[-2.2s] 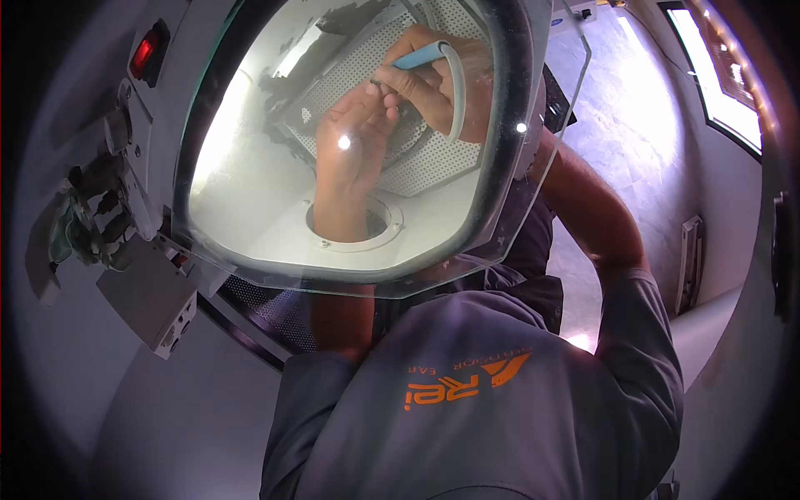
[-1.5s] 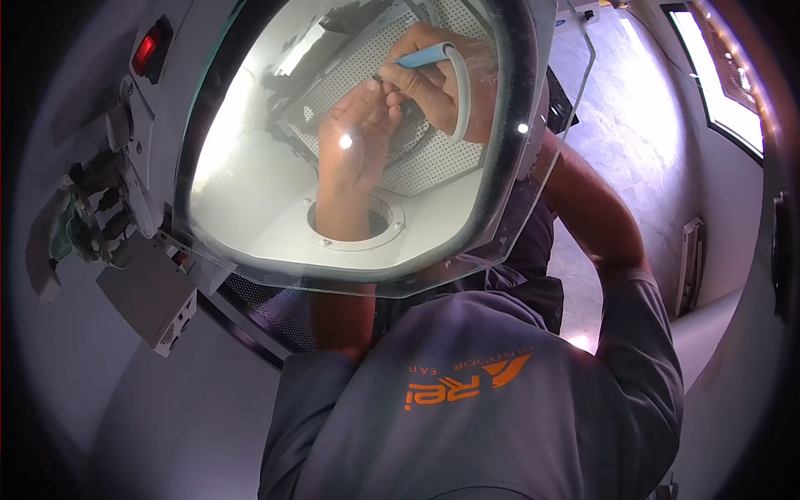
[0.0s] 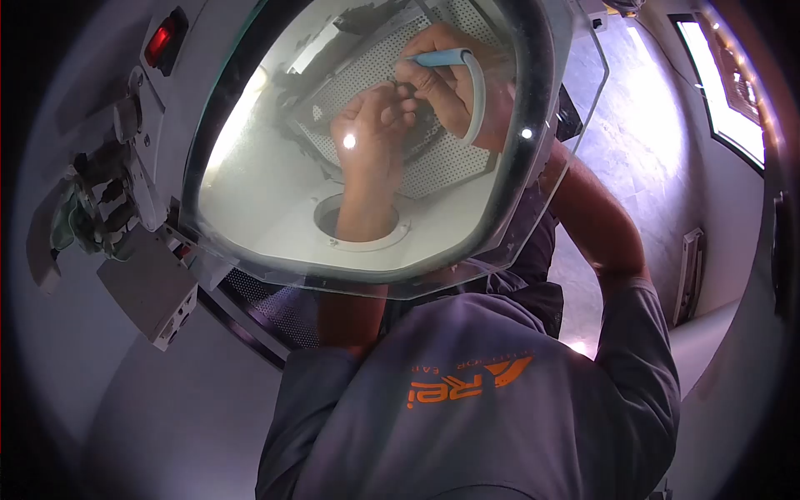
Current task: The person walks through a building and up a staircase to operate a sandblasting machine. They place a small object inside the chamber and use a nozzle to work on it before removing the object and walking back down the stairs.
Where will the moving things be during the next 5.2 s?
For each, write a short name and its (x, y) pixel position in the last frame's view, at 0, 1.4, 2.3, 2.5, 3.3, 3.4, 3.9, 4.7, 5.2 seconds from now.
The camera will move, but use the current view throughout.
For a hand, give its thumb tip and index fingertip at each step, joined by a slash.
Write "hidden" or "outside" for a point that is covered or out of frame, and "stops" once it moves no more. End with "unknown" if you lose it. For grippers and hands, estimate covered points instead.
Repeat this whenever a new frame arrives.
blue sandblasting nozzle with hose: (438, 59) (400, 104) (400, 104) (400, 104) (400, 104) (398, 103) (415, 57) (436, 56) (439, 56)
small gray workpiece: (394, 85) hidden hidden hidden hidden hidden hidden (409, 85) (410, 80)
left hand: (385, 88)/(395, 90) (385, 125)/(379, 115) (389, 144)/(387, 131) (386, 145)/(384, 132) (383, 138)/(379, 123) (382, 138)/(378, 125) (376, 126)/(373, 115) (403, 95)/(406, 80) (402, 90)/(408, 78)
right hand: (403, 65)/(407, 67) (465, 113)/(448, 97) unknown

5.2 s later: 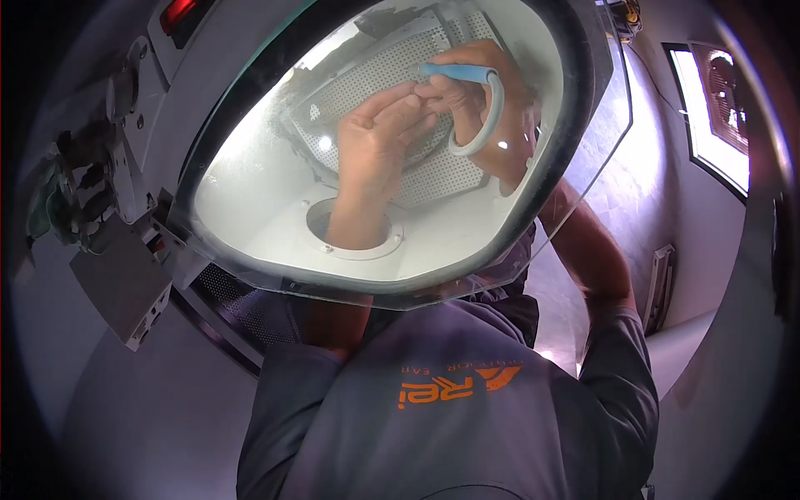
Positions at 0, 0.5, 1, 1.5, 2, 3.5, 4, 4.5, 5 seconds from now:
left hand: (413, 100)/(417, 88) (405, 97)/(411, 86) (405, 96)/(401, 85) (415, 98)/(410, 84) (416, 98)/(411, 87) stops
right hand: (440, 81)/(442, 62) (444, 89)/(453, 64) (437, 89)/(441, 62) (445, 81)/(445, 66) (440, 88)/(441, 75) stops

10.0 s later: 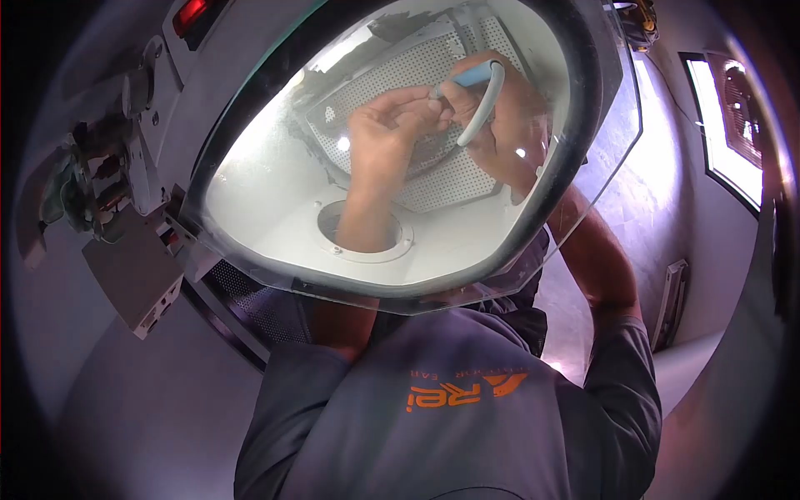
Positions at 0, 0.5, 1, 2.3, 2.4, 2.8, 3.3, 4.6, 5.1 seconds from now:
left hand: (433, 105)/(431, 93) (433, 105)/(431, 92) (432, 105)/(430, 92) outside unknown
right hand: (447, 89)/(455, 83) (446, 89)/(458, 80) (448, 91)/(456, 78) (461, 97)/(467, 80) (461, 102)/(467, 87) (458, 102)/(463, 89) (449, 83)/(458, 72) stops

